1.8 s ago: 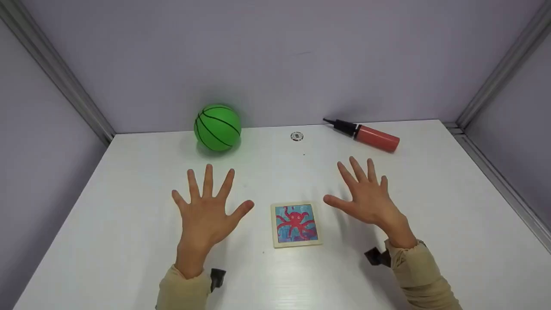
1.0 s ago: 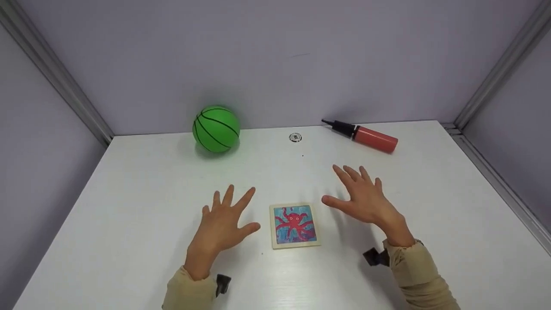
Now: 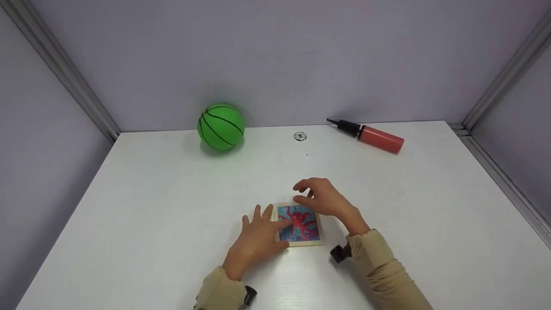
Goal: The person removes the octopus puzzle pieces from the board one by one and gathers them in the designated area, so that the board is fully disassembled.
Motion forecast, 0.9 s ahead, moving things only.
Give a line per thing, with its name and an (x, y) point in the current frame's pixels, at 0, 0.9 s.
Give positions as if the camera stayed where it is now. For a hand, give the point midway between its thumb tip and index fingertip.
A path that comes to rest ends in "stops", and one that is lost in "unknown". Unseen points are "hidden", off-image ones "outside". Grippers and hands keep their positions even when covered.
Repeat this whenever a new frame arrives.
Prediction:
right hand: (295, 194) (285, 203)

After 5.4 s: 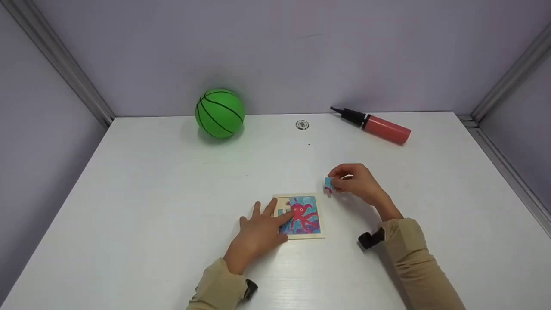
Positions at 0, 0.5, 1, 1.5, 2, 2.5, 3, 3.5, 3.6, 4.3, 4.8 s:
right hand: (330, 178) (332, 180) (334, 182) (333, 183) (332, 180) (324, 179) (305, 185) (294, 192) stops

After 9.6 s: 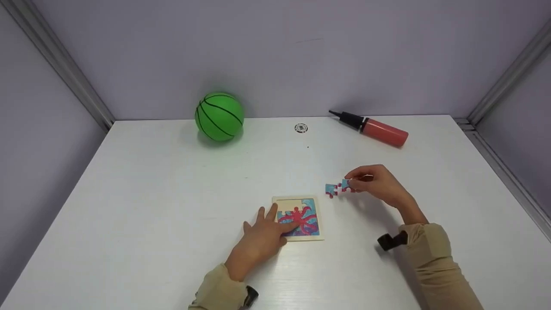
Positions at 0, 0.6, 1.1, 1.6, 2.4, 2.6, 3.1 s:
blue and red edge puzzle piece with two tabs: (346, 184) (355, 186) stops
right hand: (347, 180) (358, 181) (359, 183) (361, 184) (359, 183) (357, 180) (354, 178)

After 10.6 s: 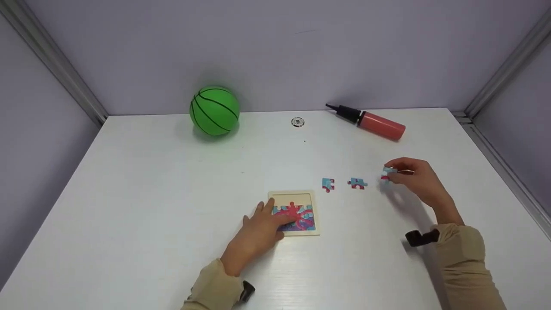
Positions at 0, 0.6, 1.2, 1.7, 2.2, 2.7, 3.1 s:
light blue corner puzzle piece: (388, 174) (384, 185) (385, 185) (385, 185) (386, 186) (386, 188) hidden
left hand: (289, 225) (288, 224) (289, 224) (290, 224) (289, 225) (287, 228) (286, 238)
right hand: (384, 169) (381, 180) (383, 182) (384, 182) (385, 182) (377, 175) (353, 178)

